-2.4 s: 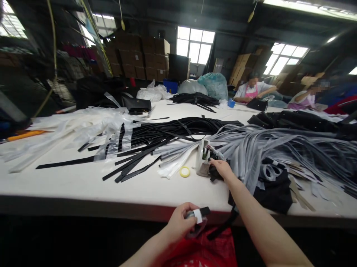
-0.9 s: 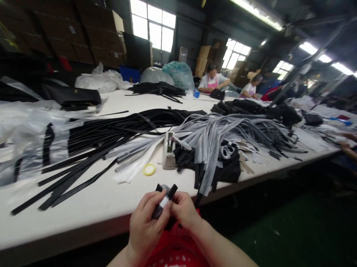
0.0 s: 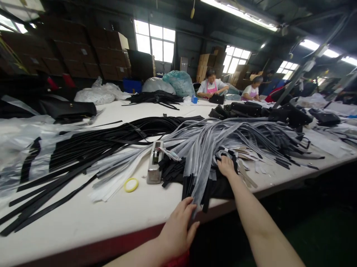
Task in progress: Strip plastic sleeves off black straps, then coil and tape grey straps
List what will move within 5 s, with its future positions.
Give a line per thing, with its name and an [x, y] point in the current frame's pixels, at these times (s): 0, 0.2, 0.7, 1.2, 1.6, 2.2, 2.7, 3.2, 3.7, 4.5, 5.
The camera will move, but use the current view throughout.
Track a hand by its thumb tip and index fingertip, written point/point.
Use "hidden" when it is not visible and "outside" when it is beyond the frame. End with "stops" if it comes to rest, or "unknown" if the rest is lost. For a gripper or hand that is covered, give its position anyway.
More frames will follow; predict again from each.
black strap in translucent sleeve: [201, 185] [199, 191] [193, 187] [177, 206] [163, 217] [279, 266] outside [174, 240] [196, 249] [201, 214] [204, 213]
left hand: [194, 225]/[198, 210] [191, 217]/[187, 206] [181, 204]/[179, 214] outside outside outside [165, 262]/outside [158, 229]/[163, 243] [190, 245]/[189, 243] [196, 226]/[191, 249] [208, 214]/[201, 215]
right hand: [219, 160]/[221, 157] [221, 159]/[222, 155] [202, 180]/[201, 180] [196, 187]/[186, 183] [182, 202]/[164, 190] unknown

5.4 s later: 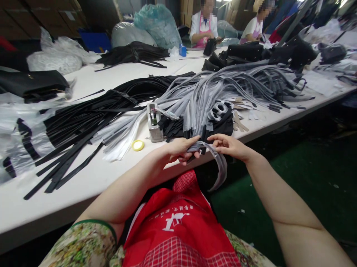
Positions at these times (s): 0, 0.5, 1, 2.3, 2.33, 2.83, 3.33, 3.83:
black strap in translucent sleeve: [205, 148] [195, 158] [185, 148] [183, 161] [182, 159] [185, 176] [179, 171] [181, 201]
left hand: [203, 140]/[200, 158] [198, 146]/[187, 167] [185, 132]/[184, 138] [180, 143]/[185, 160] [178, 142]/[185, 158] [179, 152]/[180, 154] [169, 157]/[174, 158] [182, 181]/[186, 183]
right hand: [213, 152]/[206, 142] [201, 163]/[196, 154] [193, 168]/[182, 175] [192, 151]/[183, 166] [191, 151]/[181, 166] [183, 170]/[182, 171] [176, 169]/[176, 165] [181, 195]/[179, 192]

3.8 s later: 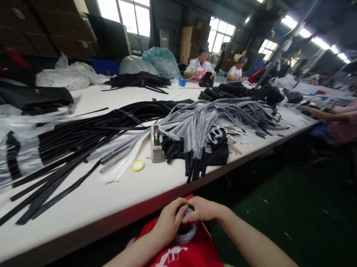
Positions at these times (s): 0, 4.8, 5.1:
black strap in translucent sleeve: [186, 228] [189, 211] [185, 222]
white paper strip: hidden [229, 139] [206, 212]
right hand: [185, 220]/[182, 217] [236, 147]/[234, 150] [210, 210]/[212, 215]

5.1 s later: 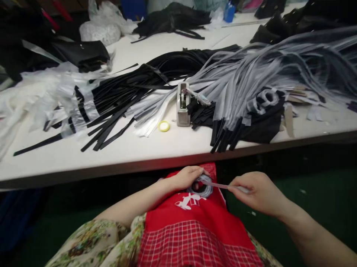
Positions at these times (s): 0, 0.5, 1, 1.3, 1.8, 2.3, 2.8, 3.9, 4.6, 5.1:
black strap in translucent sleeve: [201, 186] [200, 188] [199, 192] [197, 193] [196, 190] [198, 193] [183, 179] [166, 153] [168, 149] [180, 143]
white paper strip: [226, 187] [206, 193] [206, 181] [202, 183] [200, 178] [202, 183] [188, 170] [166, 151] [166, 147] [179, 143]
left hand: [206, 168]/[209, 176] [203, 173]/[208, 177] [201, 185]/[208, 183] [201, 190]/[204, 187] [198, 183]/[199, 185] [202, 188]/[198, 179] [189, 171]/[190, 170] [168, 153]/[171, 148] [171, 146]/[172, 144] [181, 153]/[183, 143]
right hand: [232, 187]/[232, 191] [209, 194]/[216, 202] [203, 180]/[207, 185] [201, 174]/[206, 180] [201, 175]/[201, 183] [200, 182]/[202, 186] [199, 181]/[186, 168] [168, 145]/[173, 149] [168, 155]/[171, 159] [173, 155]/[175, 146]

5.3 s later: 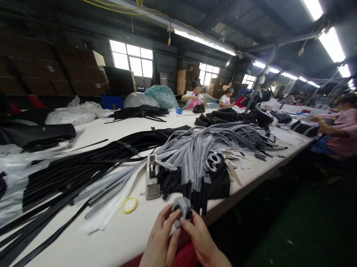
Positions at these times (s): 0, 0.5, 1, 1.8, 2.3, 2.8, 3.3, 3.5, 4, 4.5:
black strap in translucent sleeve: [182, 210] [235, 184] [209, 156] [200, 165] stops
black strap in translucent sleeve: hidden hidden hidden hidden hidden hidden hidden [182, 173] [178, 197] [185, 175]
left hand: [175, 228]/[180, 210] [207, 178]/[207, 177] [183, 162]/[183, 159] [203, 177]/[202, 178] [217, 217]/[218, 209] [187, 239]/[198, 218] [169, 244]/[175, 227] [162, 242]/[169, 230] [172, 187]/[180, 201] [186, 190]/[188, 201]
right hand: [183, 219]/[179, 209] [231, 189]/[231, 185] [206, 164]/[206, 160] [215, 161]/[215, 157] [233, 171]/[236, 171] [218, 161]/[218, 158] [181, 173]/[176, 169] [187, 171]/[184, 173] [176, 218]/[170, 213] [194, 161]/[187, 154]

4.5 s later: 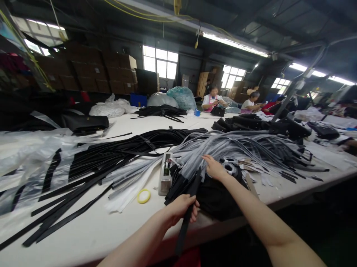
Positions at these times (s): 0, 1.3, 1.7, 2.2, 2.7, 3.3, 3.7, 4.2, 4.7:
black strap in translucent sleeve: [198, 178] [173, 221] [164, 238] [224, 252] [222, 263] outside outside [180, 251] [181, 247]
left hand: [198, 194]/[199, 205] outside outside unknown
right hand: [209, 166]/[202, 158] [179, 225]/[170, 221] [166, 258]/[154, 256] outside outside outside outside [200, 253]/[190, 237] [181, 265]/outside

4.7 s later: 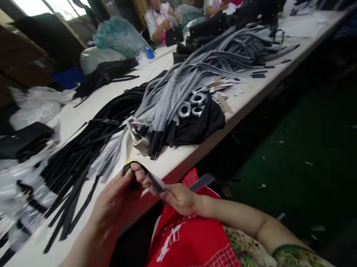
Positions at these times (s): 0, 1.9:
black strap in translucent sleeve: [155, 184] [193, 172]
left hand: [136, 173]/[141, 171] [189, 177]/[187, 189]
right hand: [162, 192]/[166, 201] [196, 167]/[194, 161]

